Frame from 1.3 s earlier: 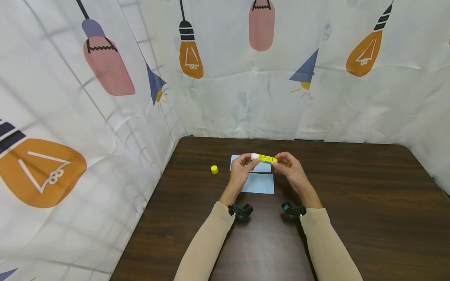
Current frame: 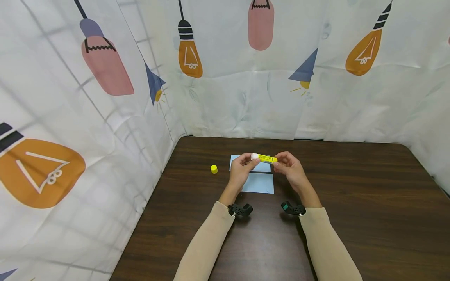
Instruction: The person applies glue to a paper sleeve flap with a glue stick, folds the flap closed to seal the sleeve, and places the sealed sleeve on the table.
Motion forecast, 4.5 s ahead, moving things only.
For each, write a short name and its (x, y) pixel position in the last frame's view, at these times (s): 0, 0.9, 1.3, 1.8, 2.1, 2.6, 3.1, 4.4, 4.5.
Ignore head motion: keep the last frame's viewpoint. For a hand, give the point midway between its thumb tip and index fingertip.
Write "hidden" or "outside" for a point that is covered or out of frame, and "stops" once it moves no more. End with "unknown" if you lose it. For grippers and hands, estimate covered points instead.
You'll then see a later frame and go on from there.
left hand: (252, 158) (252, 158) (252, 158) (252, 158) (252, 158) (252, 158) (253, 159) (239, 164) (236, 162)

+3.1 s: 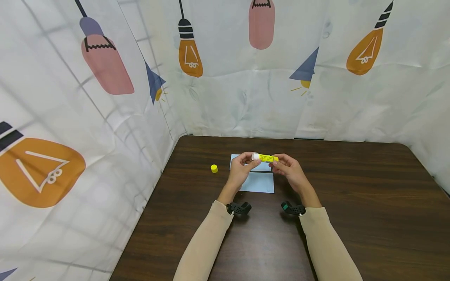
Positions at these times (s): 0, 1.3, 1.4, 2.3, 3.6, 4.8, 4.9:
yellow glue stick cap: (214, 169) (214, 169) (214, 169) (214, 169) (213, 167) (218, 160) (220, 159)
left hand: (253, 158) (239, 163) (237, 162) (212, 159) (208, 169) (213, 162) (214, 161)

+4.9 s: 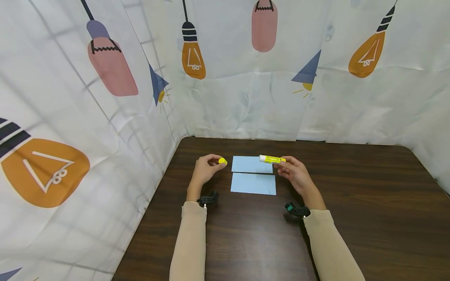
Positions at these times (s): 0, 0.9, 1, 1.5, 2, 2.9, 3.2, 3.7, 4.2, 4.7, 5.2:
yellow glue stick cap: (222, 161) (236, 156) (238, 156) (245, 156) (248, 156) (251, 157) stops
left hand: (216, 162) (230, 157) (232, 157) (238, 158) (241, 158) (244, 159) stops

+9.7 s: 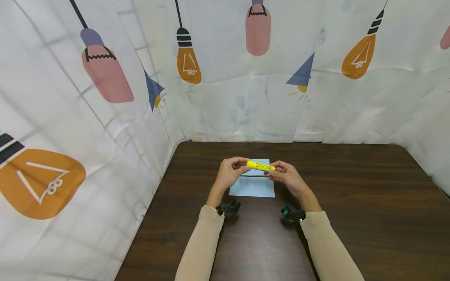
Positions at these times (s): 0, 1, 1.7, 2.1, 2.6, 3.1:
yellow glue stick: (262, 166) (262, 169) (262, 173) (266, 173) (278, 166) (294, 164)
yellow glue stick cap: (250, 164) (251, 162) (257, 165) (258, 168) (275, 159) (297, 158)
left hand: (244, 165) (245, 163) (252, 166) (250, 169) (236, 168) (220, 170)
right hand: (263, 171) (258, 175) (255, 179) (259, 178) (271, 171) (286, 168)

